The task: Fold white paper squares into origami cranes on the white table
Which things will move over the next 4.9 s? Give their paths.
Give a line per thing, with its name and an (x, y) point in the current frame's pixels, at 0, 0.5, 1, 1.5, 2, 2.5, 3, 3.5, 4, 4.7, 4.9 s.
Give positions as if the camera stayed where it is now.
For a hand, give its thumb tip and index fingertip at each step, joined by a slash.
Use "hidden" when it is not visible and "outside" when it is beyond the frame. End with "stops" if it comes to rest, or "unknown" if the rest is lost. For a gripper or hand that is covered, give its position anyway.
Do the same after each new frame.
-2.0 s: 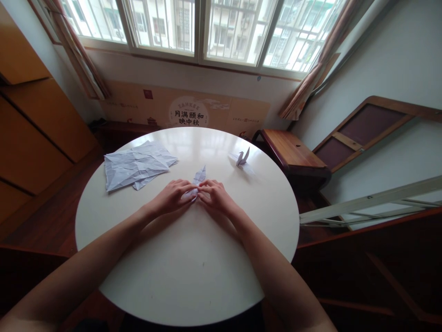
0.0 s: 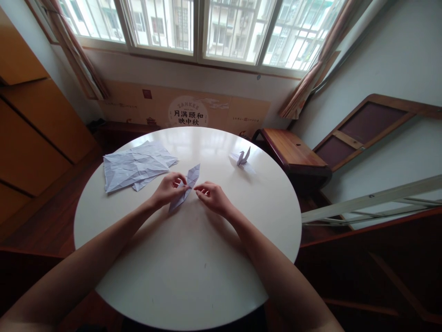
white origami crane: (187, 186) (193, 187) (195, 186) (195, 185) (194, 187) (194, 185) (193, 186) (195, 186) (194, 189) (192, 201) (190, 205)
left hand: (192, 187)/(186, 185) (195, 186)/(194, 187) (196, 192)/(197, 186) (196, 189)/(197, 184) (197, 191)/(197, 189) (194, 186)/(192, 183) (195, 187)/(193, 181) (194, 184)/(185, 177) (196, 185)/(195, 186) (198, 197)/(195, 201) (197, 202)/(195, 205)
right hand: (197, 192)/(193, 191) (193, 187)/(197, 191) (197, 183)/(198, 189) (196, 184)/(204, 184) (196, 184)/(199, 186) (198, 181)/(198, 183) (198, 183)/(196, 184) (198, 183)/(202, 175) (195, 184)/(199, 188) (199, 181)/(200, 191) (201, 178)/(199, 191)

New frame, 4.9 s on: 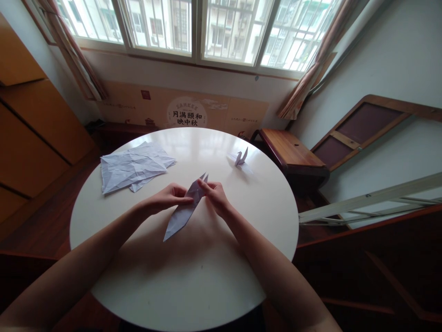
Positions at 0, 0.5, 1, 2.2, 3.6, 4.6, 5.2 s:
white origami crane: (187, 206) (189, 206) (185, 189) (193, 188) (187, 192) (190, 190) (195, 193)
left hand: (194, 203)/(192, 206) (196, 206)/(193, 210) (188, 184)/(181, 175) (192, 190)/(191, 186) (190, 185)/(185, 173) (191, 184)/(187, 172) (192, 190)/(192, 181)
right hand: (198, 179)/(196, 192) (205, 174)/(196, 186) (191, 190)/(191, 189) (199, 185)/(203, 177) (191, 190)/(194, 196) (190, 191)/(189, 189) (194, 188)/(192, 182)

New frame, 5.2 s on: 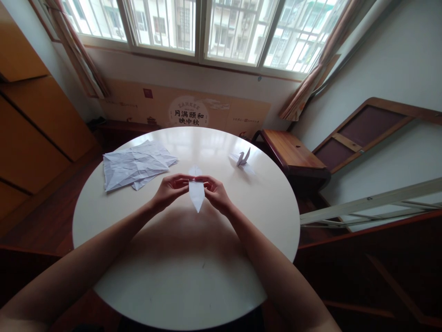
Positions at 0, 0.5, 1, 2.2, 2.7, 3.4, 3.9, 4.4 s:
white origami crane: (197, 193) (195, 175) (195, 177) (195, 179) (195, 178) (195, 179) (194, 186) (194, 184)
left hand: (195, 189)/(194, 180) (195, 186)/(189, 171) (194, 186)/(192, 187) (193, 184)/(188, 171) (193, 182)/(192, 173) (188, 177)/(196, 181) (194, 187)/(196, 177) (194, 186)/(192, 175)
right hand: (196, 187)/(194, 181) (198, 184)/(204, 179) (198, 185)/(199, 185) (196, 185)/(202, 172) (197, 184)/(202, 177) (197, 185)/(195, 185) (195, 186)/(196, 178) (194, 189)/(200, 167)

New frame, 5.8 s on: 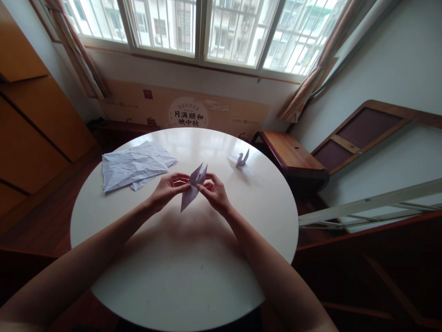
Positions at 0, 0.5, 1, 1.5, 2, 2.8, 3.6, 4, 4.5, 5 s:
left hand: (192, 186)/(192, 179) (194, 189)/(190, 181) (192, 187)/(190, 177) (195, 189)/(194, 184) (194, 187)/(192, 185) (197, 189)/(197, 191) (197, 195)/(196, 200) (196, 194)/(195, 199) (195, 192)/(195, 197) (197, 199)/(193, 203)
right hand: (195, 185)/(199, 177) (192, 191)/(192, 183) (194, 187)/(191, 186) (195, 185)/(197, 192) (191, 189)/(196, 195) (196, 187)/(195, 185) (206, 175)/(203, 179) (209, 174)/(206, 178) (211, 173)/(207, 177) (207, 175)/(204, 180)

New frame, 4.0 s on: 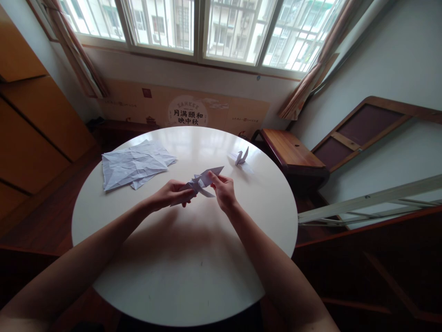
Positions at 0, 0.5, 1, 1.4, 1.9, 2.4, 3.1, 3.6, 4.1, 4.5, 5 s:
white origami crane: (200, 184) (201, 184) (199, 186) (201, 183) (234, 162) (274, 160) (260, 161) (241, 149) (172, 180) (175, 198) (174, 203)
left hand: (196, 192)/(195, 198) (194, 190)/(195, 196) (197, 198)/(193, 202) (194, 196)/(190, 198) (186, 178)/(186, 181) (187, 179)/(188, 182) (187, 179)/(188, 182) (187, 175)/(188, 166) (182, 170)/(180, 169) (188, 194)/(189, 195) (187, 200)/(188, 200)
right hand: (208, 172)/(205, 176) (210, 171)/(207, 175) (206, 173)/(203, 179) (211, 170)/(208, 176) (241, 161)/(241, 165) (279, 166)/(278, 163) (269, 167)/(274, 167) (240, 159)/(243, 158) (173, 197)/(174, 190) (196, 187)/(192, 175) (192, 194)/(190, 190)

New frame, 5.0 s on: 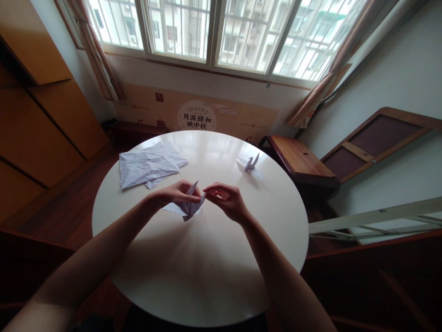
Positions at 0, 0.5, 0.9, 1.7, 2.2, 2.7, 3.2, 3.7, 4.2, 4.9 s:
white origami crane: (189, 204) (193, 201) (192, 197) (206, 189) (278, 163) (275, 167) (272, 173) stops
creased white paper square: (148, 164) (148, 164) (148, 164) (148, 164) (148, 164) (148, 164) (149, 166) (175, 174) (210, 195) (209, 197)
left hand: (200, 202)/(200, 202) (207, 193)/(204, 195) (205, 188)/(200, 191) (193, 170)/(198, 169) (199, 180)/(200, 181) (184, 175)/(186, 169) (173, 172)/(173, 173) (199, 183)/(199, 186) (204, 196)/(205, 180) (204, 198)/(203, 185)
right hand: (206, 197)/(204, 192) (207, 192)/(205, 195) (206, 190)/(204, 189) (219, 180)/(221, 180) (287, 159)/(288, 159) (274, 168)/(279, 163) (230, 176)/(227, 174) (229, 172)/(225, 170) (233, 181)/(235, 171) (218, 185)/(223, 176)

